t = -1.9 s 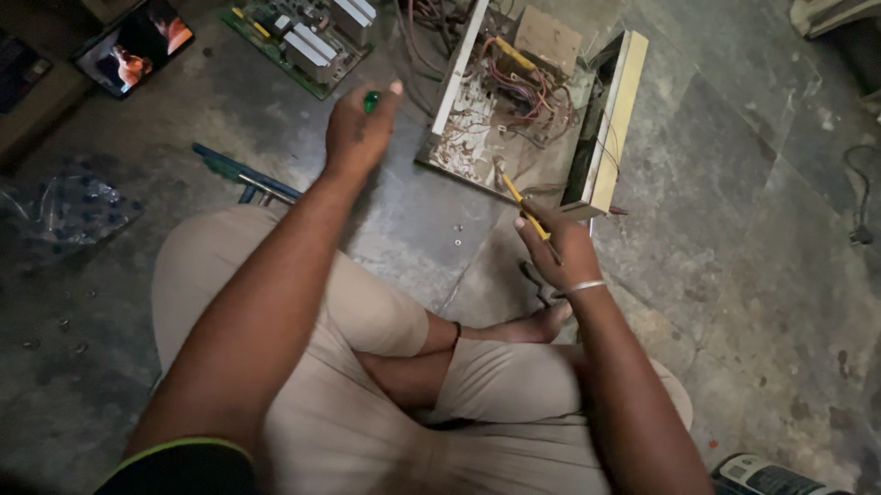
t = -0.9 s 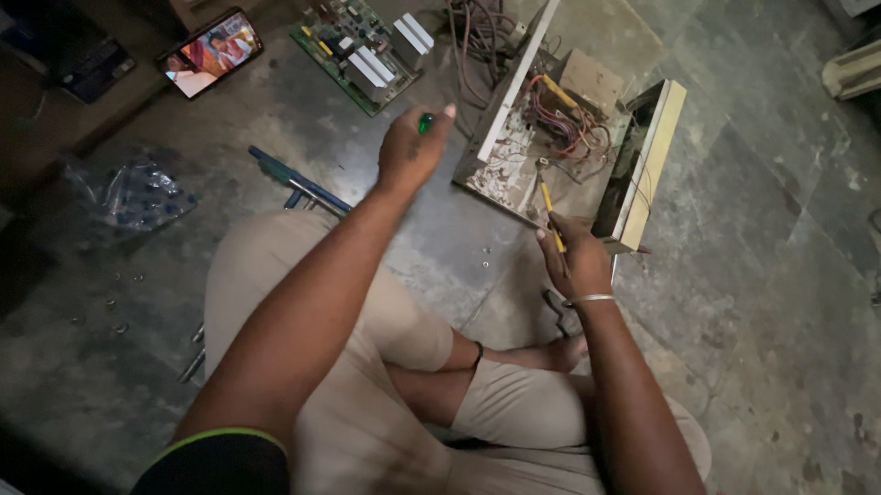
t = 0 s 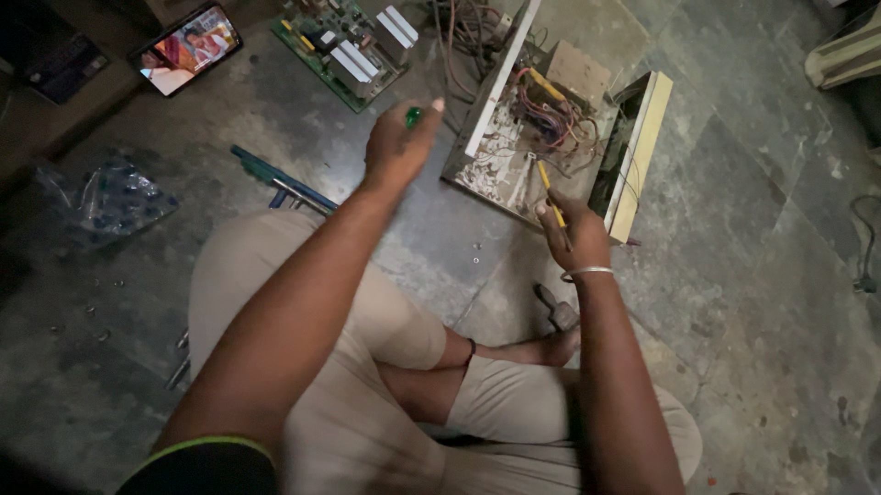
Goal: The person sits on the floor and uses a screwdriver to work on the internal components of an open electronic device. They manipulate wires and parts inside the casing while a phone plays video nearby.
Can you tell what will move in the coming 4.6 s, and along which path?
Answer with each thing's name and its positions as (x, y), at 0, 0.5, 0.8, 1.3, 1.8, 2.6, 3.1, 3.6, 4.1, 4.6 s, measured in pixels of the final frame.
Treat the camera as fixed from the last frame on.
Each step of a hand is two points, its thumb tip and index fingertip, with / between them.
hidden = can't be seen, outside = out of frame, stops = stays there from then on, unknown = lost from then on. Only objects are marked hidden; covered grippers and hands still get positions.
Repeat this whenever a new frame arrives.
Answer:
yellow-handled brush: (551, 194) (551, 192) (549, 195) (551, 187) (528, 170) (531, 166) (533, 179) (525, 193) (522, 167) (522, 161)
green-handled screwdriver: (413, 117) (413, 114) (411, 112) (417, 101) (418, 93) (420, 89) (421, 88) (416, 90) (418, 89) (422, 85)
left hand: (441, 103)/(429, 123) (440, 103)/(430, 122) (438, 101)/(424, 122) (441, 84)/(434, 102) (442, 71)/(440, 91) (444, 69)/(439, 91) (444, 70)/(440, 84) (440, 72)/(436, 100) (441, 70)/(440, 93) (444, 68)/(444, 86)
right hand: (542, 207)/(552, 190) (539, 205)/(551, 186) (539, 207)/(549, 189) (546, 196)/(553, 180) (521, 195)/(530, 172) (523, 192)/(533, 165) (526, 200)/(535, 177) (522, 227)/(528, 199) (515, 196)/(524, 169) (512, 189)/(520, 160)

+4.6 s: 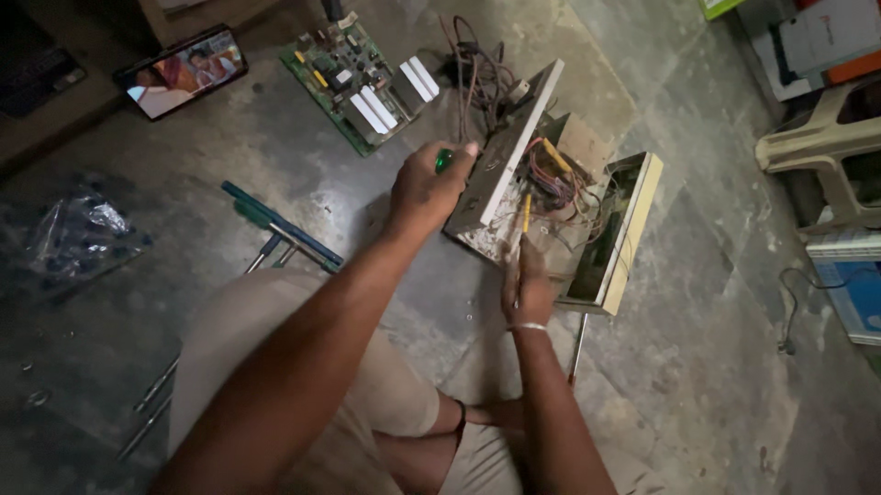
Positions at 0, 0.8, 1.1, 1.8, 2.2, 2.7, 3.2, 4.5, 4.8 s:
yellow-handled brush: (523, 237) (517, 239) (522, 232) (516, 244) (520, 241) (529, 247) (534, 247) (519, 256) (526, 264)
right hand: (511, 262)/(522, 235) (503, 263)/(519, 242) (509, 251)/(522, 229) (505, 273)/(518, 249) (507, 270)/(520, 244) (511, 266)/(530, 246) (516, 268)/(534, 249) (506, 278)/(522, 254) (509, 280)/(528, 257)

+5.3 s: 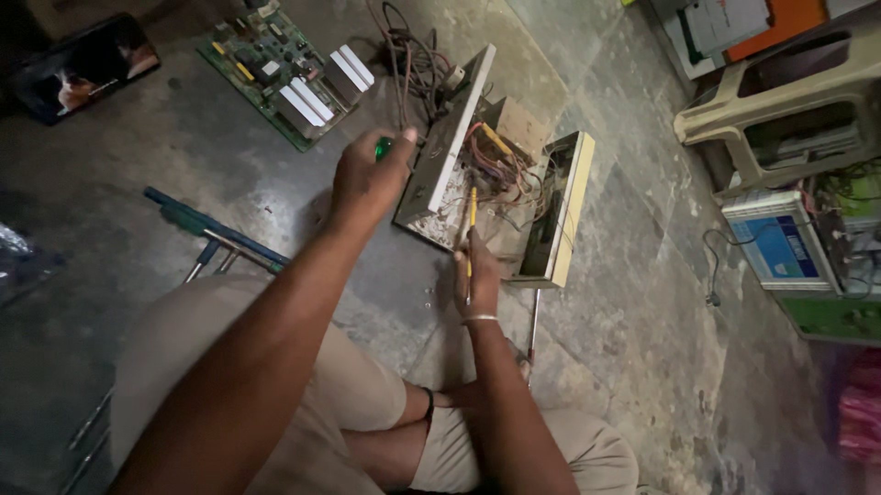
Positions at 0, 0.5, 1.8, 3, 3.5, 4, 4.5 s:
yellow-handled brush: (471, 231) (488, 226) (481, 237) (469, 239) (472, 233) (476, 237) (475, 229)
right hand: (460, 254)/(472, 229) (478, 239)/(492, 217) (468, 258)/(481, 231) (456, 264)/(468, 238) (461, 255)/(472, 230) (468, 257)/(477, 232) (467, 254)/(480, 230)

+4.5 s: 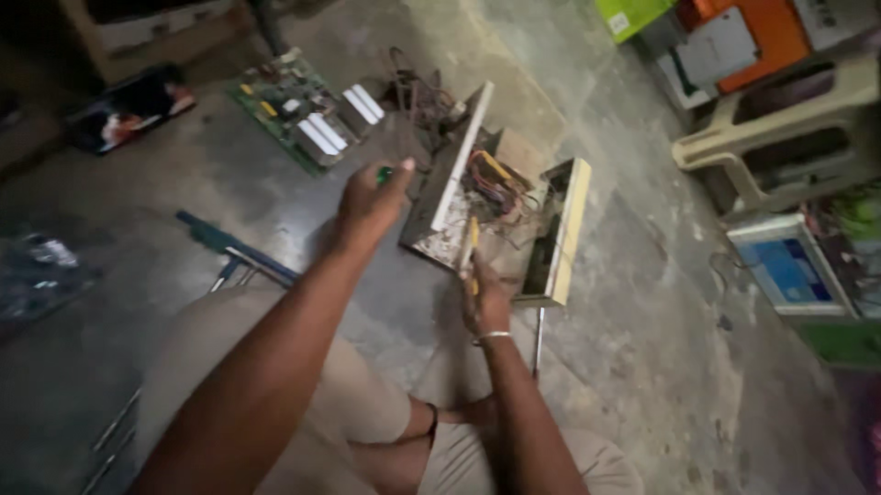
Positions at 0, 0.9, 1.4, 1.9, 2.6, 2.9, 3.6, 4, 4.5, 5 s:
yellow-handled brush: (472, 252) (469, 272) (474, 263) (485, 246) (481, 257) (475, 260) (477, 258) (486, 271) (493, 286) (486, 294)
green-handled screwdriver: (384, 173) (388, 172) (382, 172) (385, 174) (390, 174) (388, 175) (387, 173) (385, 187) (382, 219) (375, 215)
left hand: (408, 167)/(399, 184) (413, 162)/(409, 183) (408, 162)/(400, 183) (411, 163)/(406, 185) (415, 163)/(409, 183) (414, 162)/(410, 178) (414, 161)/(409, 183) (414, 181)/(401, 201) (410, 214)/(389, 219) (404, 217)/(380, 226)
right hand: (465, 275)/(477, 253) (462, 296)/(470, 272) (466, 290)/(475, 264) (475, 263)/(484, 240) (474, 270)/(481, 249) (467, 275)/(477, 254) (469, 274)/(476, 247) (479, 293)/(487, 267) (479, 307)/(488, 282) (469, 319)/(485, 290)

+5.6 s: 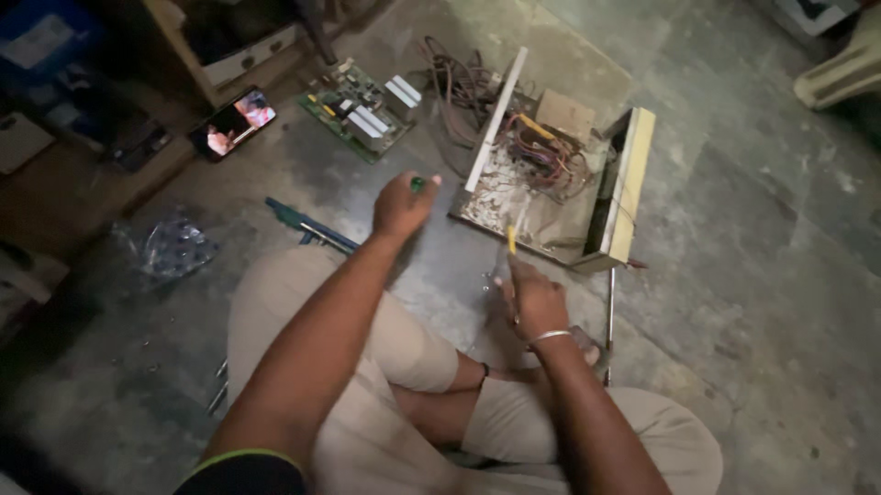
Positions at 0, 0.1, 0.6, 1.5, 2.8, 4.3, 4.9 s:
yellow-handled brush: (512, 260) (510, 267) (515, 269) (554, 259) (526, 271) stops
green-handled screwdriver: (417, 183) (416, 185) (422, 189) (426, 191) (429, 191) stops
left hand: (437, 179)/(418, 187) (437, 181)/(418, 189) (443, 184)/(425, 189) (447, 187)/(427, 192) (450, 187)/(430, 197) stops
right hand: (499, 285)/(510, 257) (500, 290)/(509, 266) (506, 284)/(513, 262) (556, 253)/(547, 246) (516, 280)/(522, 262) (516, 284)/(524, 268) (515, 276)/(524, 258)

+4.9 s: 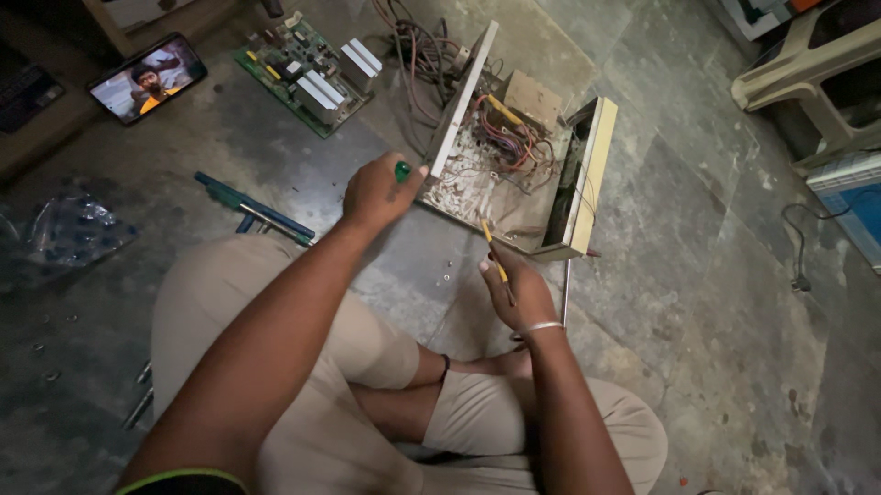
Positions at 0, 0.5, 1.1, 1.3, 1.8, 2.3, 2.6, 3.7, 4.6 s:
yellow-handled brush: (496, 254) (493, 260) (495, 250) (492, 244) (492, 235) (497, 252) (502, 258) (485, 238) (511, 222)
right hand: (486, 267)/(494, 247) (485, 271)/(493, 250) (483, 264)/(494, 243) (482, 257)/(493, 236) (481, 251)/(492, 230) (486, 265)/(496, 244) (485, 267)/(501, 247) (467, 259)/(488, 234) (489, 242)/(509, 217)

